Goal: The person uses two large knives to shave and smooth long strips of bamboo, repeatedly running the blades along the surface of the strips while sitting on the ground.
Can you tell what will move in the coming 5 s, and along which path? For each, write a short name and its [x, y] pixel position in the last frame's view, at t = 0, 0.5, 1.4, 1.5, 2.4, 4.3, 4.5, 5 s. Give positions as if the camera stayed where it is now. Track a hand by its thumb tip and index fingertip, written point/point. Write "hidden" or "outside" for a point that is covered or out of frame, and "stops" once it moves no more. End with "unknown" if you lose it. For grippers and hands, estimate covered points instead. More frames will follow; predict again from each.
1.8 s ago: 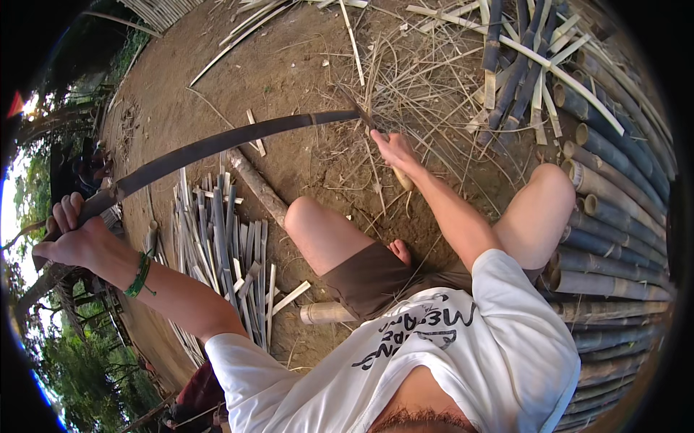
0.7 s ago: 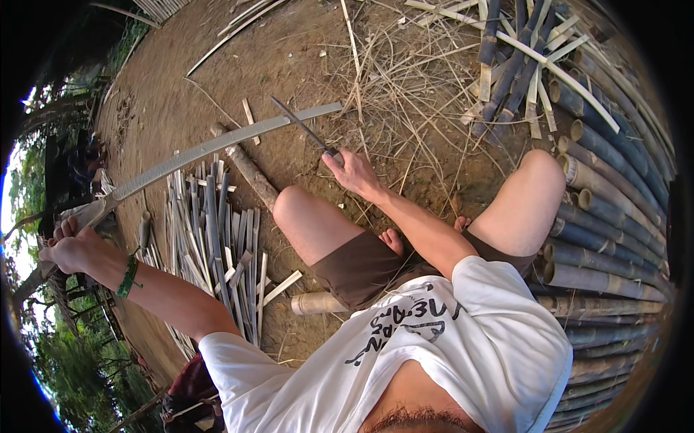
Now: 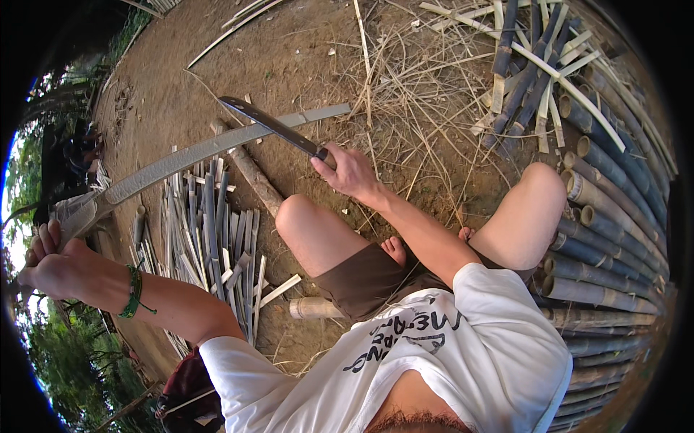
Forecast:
large knife with wooden handle: [288, 134] [370, 113] [364, 130] [347, 127] [387, 147] [379, 155] stops
long bamboo strip, dark outside and pale inside: [184, 159] [187, 148] [187, 155] [187, 156] [173, 191] hidden [165, 153] [169, 148]
left hand: [30, 281]/[40, 251] [23, 285]/[36, 253] [33, 306]/[35, 248] [33, 308]/[35, 253] [35, 314]/[46, 283] unknown
right hand: [321, 156]/[332, 160] [373, 125]/[384, 137] [364, 143]/[371, 157] [352, 147]/[362, 159] [383, 136]/[389, 155] [382, 156]/[388, 171] stops

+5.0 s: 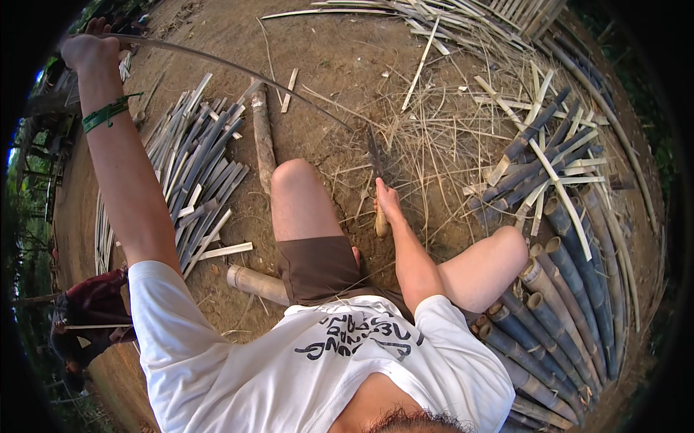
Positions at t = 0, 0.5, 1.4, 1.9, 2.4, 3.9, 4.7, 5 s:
large knife with wooden handle: [377, 178] [378, 177] [367, 164] [380, 180] [379, 179] [372, 161] [522, 147] [519, 151]
long bamboo strip, dark outside and pale inside: [226, 62] [224, 57] [220, 46] [196, 117] [235, 185] [204, 193] stops
right hand: [378, 178]/[377, 195] [379, 178]/[376, 194] [363, 170]/[367, 185] [374, 193]/[383, 201] [373, 193]/[384, 201] [364, 167]/[369, 181] [529, 133]/[517, 135] [530, 136]/[514, 134]

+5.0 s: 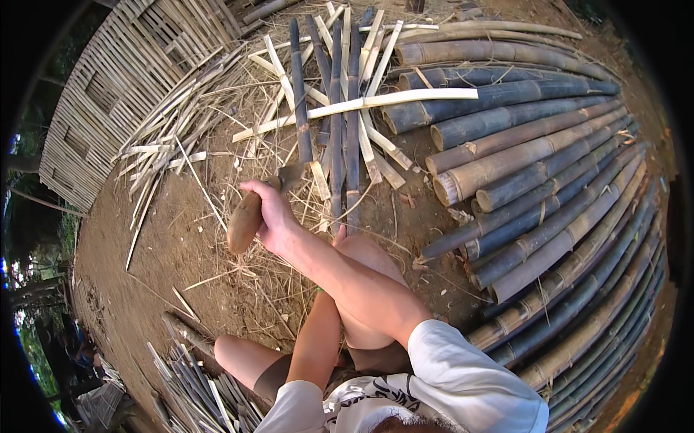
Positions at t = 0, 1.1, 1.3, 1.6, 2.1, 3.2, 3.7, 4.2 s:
large knife with wooden handle: [266, 195] [292, 179] [340, 143] [312, 113] [332, 132] [326, 141] [283, 150] [203, 222]
long dark bamboo strip: [336, 124] [318, 164] [314, 188] [297, 208] [250, 226] hidden [89, 275] [86, 295]
left hand: [350, 251]/[347, 246] [288, 250]/[291, 252] [289, 276]/[293, 278] [269, 296]/[273, 296] [175, 342]/[182, 335] unknown
right hand: [245, 183]/[250, 189] [300, 151]/[293, 154] [354, 124]/[341, 122] [313, 138]/[290, 116] [329, 127]/[319, 123] [323, 126]/[315, 128] [279, 151]/[271, 142] [218, 259]/[206, 238]

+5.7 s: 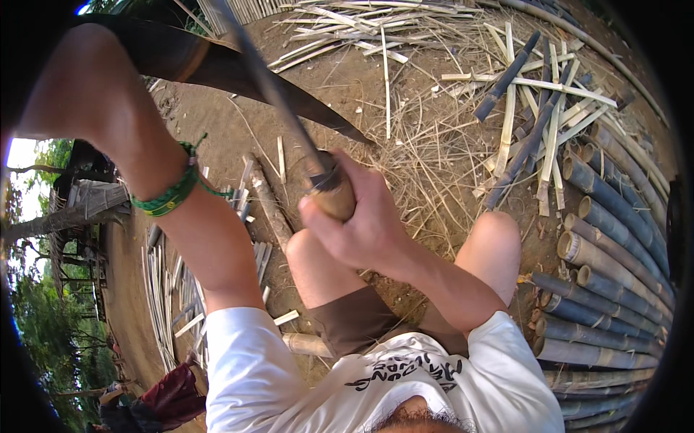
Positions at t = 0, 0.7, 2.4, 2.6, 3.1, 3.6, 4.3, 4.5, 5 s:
large knife with wooden handle: [291, 119] [273, 148] [385, 177] [373, 173] [297, 85] [326, 20] [436, 6] [442, 35] [396, 142]
long dark bamboo strip: [222, 67] [193, 100] hidden [191, 98] [161, 109] [268, 35] [390, 18] [386, 48] [215, 183]
right hand: [314, 202]/[321, 190] [304, 218]/[308, 201] [372, 186]/[376, 186] [364, 188]/[368, 190] [280, 133]/[293, 118] [275, 33]/[300, 29] outside outside/[473, 2] [385, 121]/[391, 125]

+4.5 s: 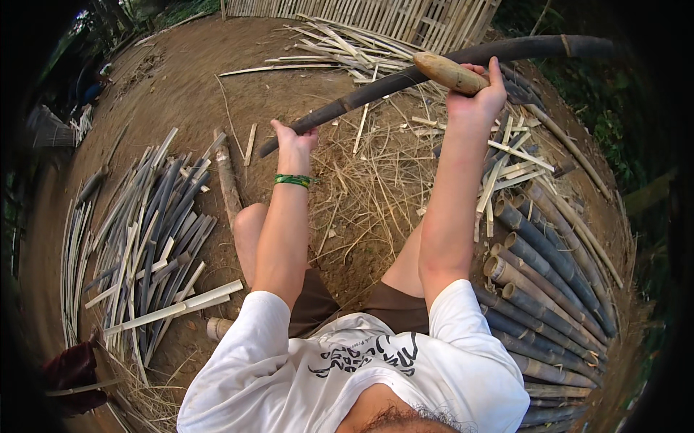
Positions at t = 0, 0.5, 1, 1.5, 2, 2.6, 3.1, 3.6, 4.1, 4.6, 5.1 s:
large knife with wooden handle: [461, 78] [379, 147] [349, 157] [328, 119] [316, 126] [301, 113] [269, 121] [309, 136] [314, 140] [328, 168] [344, 177]
long dark bamboo strip: [418, 74] [232, 116] [216, 76] [260, 39] [256, 45] [253, 63] [236, 76] [264, 58] [266, 71] [256, 70] [252, 69]
left hand: [268, 119]/[297, 123] [143, 118]/[166, 119] [198, 47]/[213, 60] [265, 38]/[265, 38] [266, 46]/[264, 57] [240, 53]/[247, 75] [217, 72]/[235, 81] [239, 41]/[239, 67] [218, 21]/[210, 46] [208, 17]/[207, 36] [200, 11]/[204, 24]
right hand: [494, 62]/[485, 68] [379, 127]/[379, 133] [330, 176]/[339, 180] [333, 143]/[321, 162] [314, 144]/[309, 169] [307, 151]/[307, 175] [291, 160]/[297, 178] [309, 158]/[310, 181] [316, 157]/[318, 180] [329, 171]/[331, 190] [336, 173]/[335, 192]

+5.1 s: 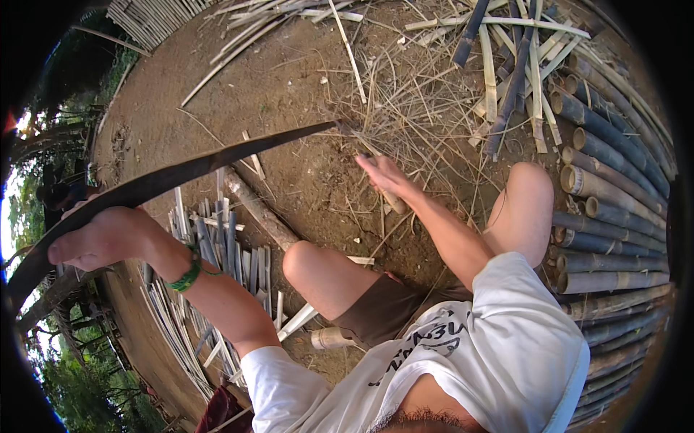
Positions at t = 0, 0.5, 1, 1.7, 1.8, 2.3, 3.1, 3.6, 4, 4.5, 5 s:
large knife with wooden handle: [367, 154] [327, 140] [333, 146] [372, 167] [373, 171] [361, 170] [239, 168] [302, 154] [346, 163] [362, 166] [354, 184]
long dark bamboo strip: [157, 182] [155, 176] [149, 176] [134, 164] [135, 162] [140, 151] [155, 189] [167, 172] [161, 177] [156, 208] [173, 229]
left hand: [53, 262]/[74, 211] [55, 240]/[73, 207] [52, 231]/[70, 197] [48, 201]/[61, 186] [51, 198]/[65, 179] [42, 234]/[63, 165] [61, 304]/[80, 238] [52, 281]/[73, 225] [52, 271]/[73, 220] [61, 297]/[80, 261] [76, 357]/[73, 280]
right hand: [355, 156]/[366, 174] [336, 155]/[354, 166] [343, 153]/[358, 165] [371, 169]/[374, 178] [371, 173]/[373, 184] [365, 175]/[369, 193] [286, 195]/[293, 198] [324, 168]/[328, 178] [343, 160]/[347, 169] [360, 162]/[367, 182] [362, 192]/[367, 206]

